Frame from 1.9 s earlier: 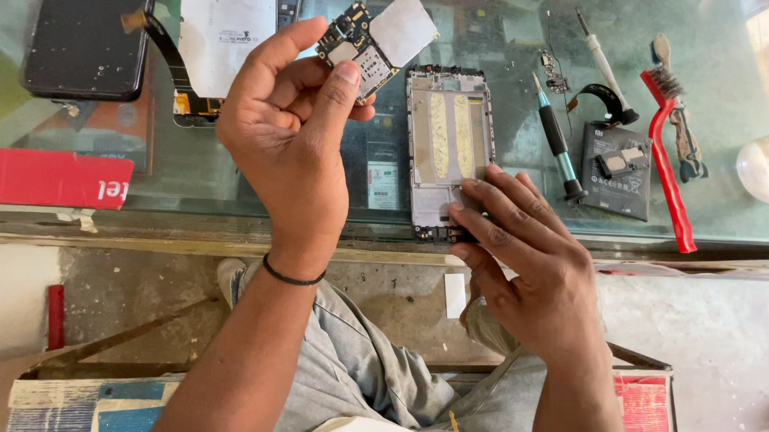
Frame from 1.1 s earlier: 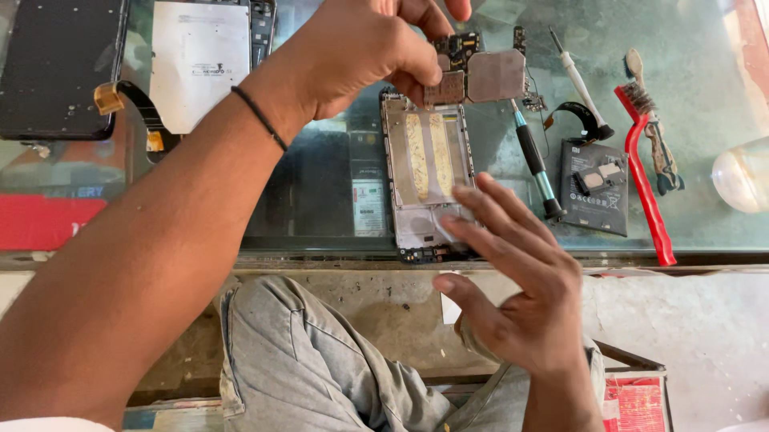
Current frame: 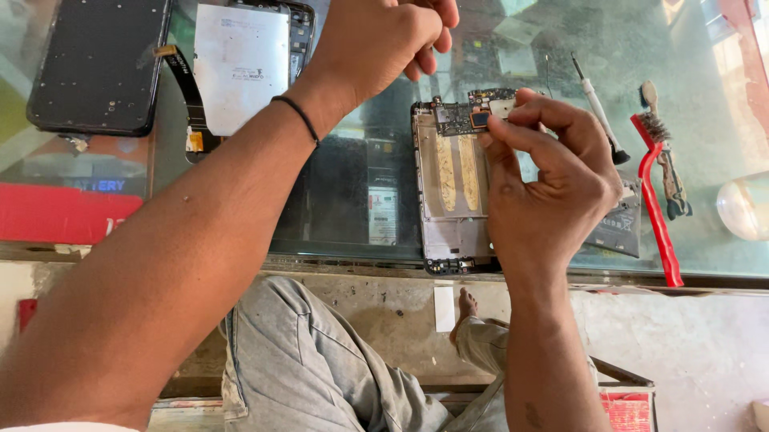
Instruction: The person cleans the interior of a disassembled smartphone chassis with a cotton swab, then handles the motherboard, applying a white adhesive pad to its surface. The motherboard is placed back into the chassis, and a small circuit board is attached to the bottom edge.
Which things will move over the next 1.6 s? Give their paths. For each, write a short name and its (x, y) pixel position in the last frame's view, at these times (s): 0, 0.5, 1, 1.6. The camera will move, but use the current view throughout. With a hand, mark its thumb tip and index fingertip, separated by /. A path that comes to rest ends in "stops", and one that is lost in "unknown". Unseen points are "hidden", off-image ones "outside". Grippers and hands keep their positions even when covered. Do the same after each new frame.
phone motherboard: (476, 113) (477, 102) (478, 93) (472, 46)
left hand: (425, 31)/(443, 32) (451, 83)/(465, 53) (449, 73)/(457, 49) (444, 34)/(439, 24)
right hand: (492, 130)/(493, 119) (483, 134)/(491, 121) (490, 127)/(506, 121) (528, 114)/(528, 88)

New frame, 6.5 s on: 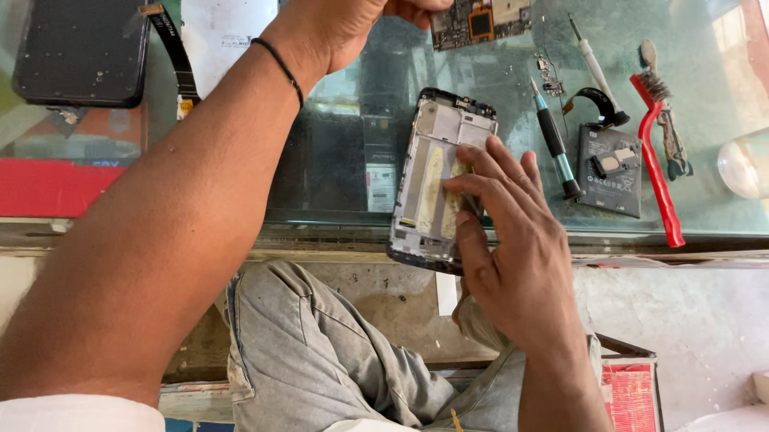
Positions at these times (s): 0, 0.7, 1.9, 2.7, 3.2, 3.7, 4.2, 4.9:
phone motherboard: hidden (451, 114) (456, 109) (474, 77) (472, 76) (455, 109) stops
smartphone chassis frame: (442, 181) (451, 181) (453, 173) stops
right hand: (470, 214)/(458, 182) (462, 182)/(488, 145) (462, 190)/(485, 155) stops

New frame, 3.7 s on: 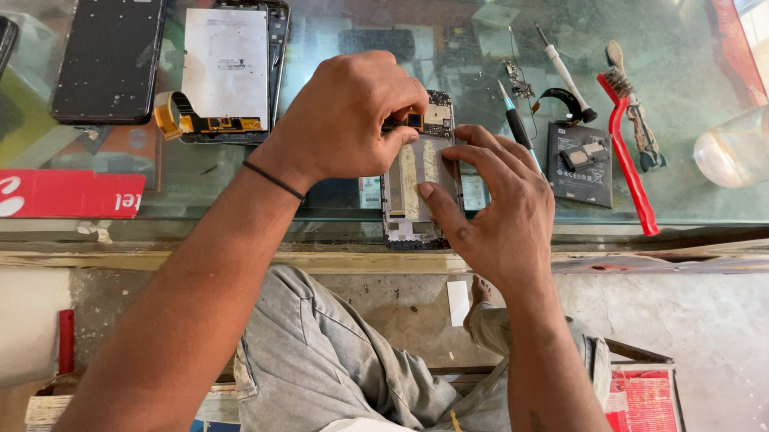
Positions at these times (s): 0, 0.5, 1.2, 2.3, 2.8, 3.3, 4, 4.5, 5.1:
phone motherboard: (418, 115) (418, 115) (419, 114) (451, 113) (443, 127) (431, 126) hidden hidden hidden
smartphone chassis frame: (421, 168) (421, 168) (420, 168) (436, 168) (432, 177) (428, 180) (464, 188) (455, 197) (454, 201)
left hand: (410, 131)/(408, 121) (419, 135)/(417, 112) (395, 96)/(409, 85) (434, 141)/(429, 86) (427, 150)/(408, 151) (414, 142)/(395, 156) (399, 160)/(395, 113) (416, 180)/(426, 171) (403, 175)/(432, 164)
right hand: (427, 187)/(449, 156) (427, 189)/(449, 157) (427, 187)/(449, 157) (470, 133)/(481, 105) (461, 151)/(473, 120) (459, 158)/(510, 116) (499, 226)/(446, 159) (485, 244)/(440, 171) (483, 249)/(445, 170)

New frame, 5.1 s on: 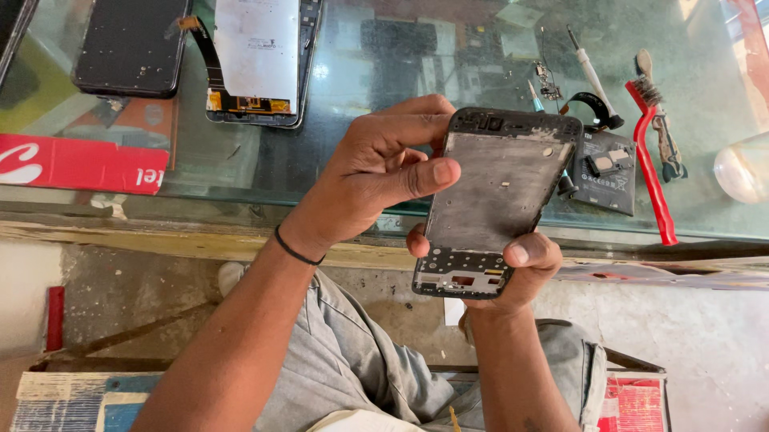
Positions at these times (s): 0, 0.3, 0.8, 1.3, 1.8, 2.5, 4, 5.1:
phone motherboard: hidden hidden hidden hidden (463, 117) (453, 118) (448, 105) (453, 113)
smartphone chassis frame: (490, 202) (488, 198) (489, 196) (505, 141) (461, 167) (453, 170) (451, 157) (456, 168)
left hand: (450, 173)/(472, 164) (449, 165)/(444, 177) (458, 159)/(429, 176) (447, 183)/(464, 114) (444, 140)/(449, 94) (424, 124)/(402, 94) (442, 114)/(446, 81) (437, 119)/(448, 91)
right hand: (513, 252)/(477, 171) (514, 242)/(471, 175) (518, 243)/(469, 175) (464, 206)/(511, 139) (405, 205)/(466, 134) (416, 222)/(462, 151) (454, 238)/(492, 185) (460, 244)/(494, 195)

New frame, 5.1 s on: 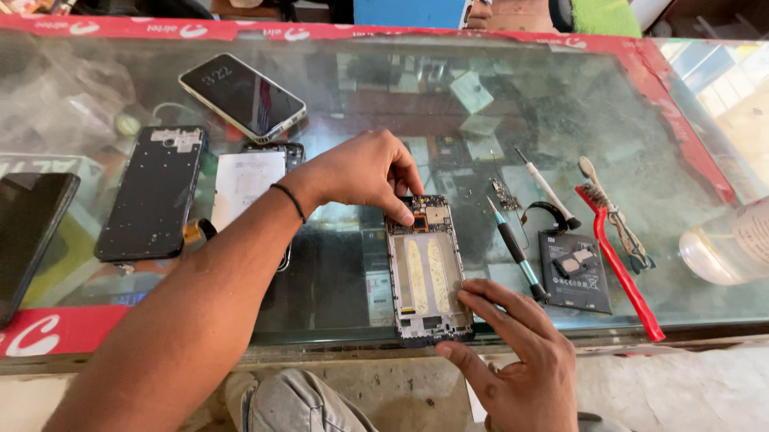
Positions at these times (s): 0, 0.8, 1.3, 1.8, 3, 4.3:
phone motherboard: (419, 215) (417, 225) (412, 233) (414, 235) (414, 228) (415, 219)
smartphone chassis frame: (428, 268) (425, 279) (423, 290) (425, 292) (423, 283) (423, 273)
left hand: (405, 223)/(412, 196) (402, 234)/(409, 208) (396, 244)/(402, 213) (400, 244)/(406, 216) (399, 229)/(408, 206) (404, 212)/(414, 197)
right hand: (441, 345)/(466, 292) (436, 359)/(461, 304) (438, 376)/(458, 316) (436, 376)/(460, 309) (436, 372)/(461, 306) (436, 360)/(460, 304)

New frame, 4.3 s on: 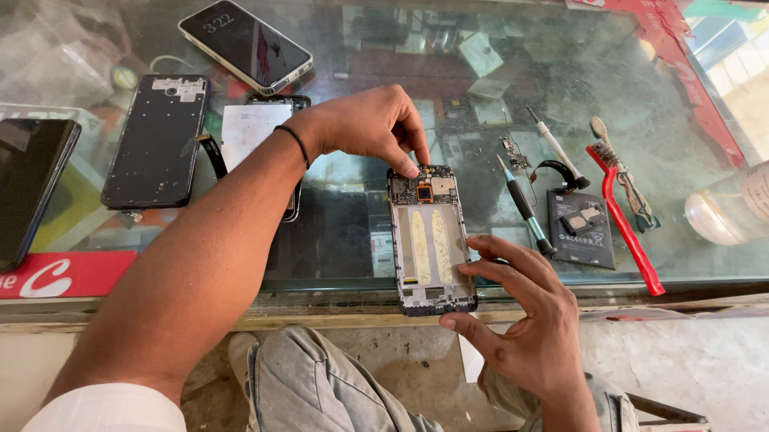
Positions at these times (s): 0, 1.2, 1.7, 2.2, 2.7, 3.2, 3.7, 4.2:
phone motherboard: (423, 186) (421, 188) (421, 185) (417, 184) (417, 184) (418, 176) (421, 171) (417, 162)
smartphone chassis frame: (430, 238) (429, 239) (428, 238) (426, 236) (426, 236) (422, 227) (429, 220) (425, 211)
small circuit board with thin wire: (514, 152) (514, 152) (514, 152) (514, 152) (538, 144) (563, 136) (497, 230) (503, 221)
left hand: (413, 179)/(423, 165) (415, 182)/(418, 167) (418, 173)/(419, 164) (413, 169)/(414, 162) (406, 182)/(405, 162) (407, 172)/(407, 153) (414, 163)/(409, 148) (417, 163)/(411, 142)
right hand: (442, 321)/(466, 267) (437, 325)/(466, 259) (443, 316)/(470, 255) (512, 139)/(518, 127) (508, 130)/(518, 127) (581, 123)/(574, 124) (518, 206)/(497, 204) (490, 238)/(496, 212)

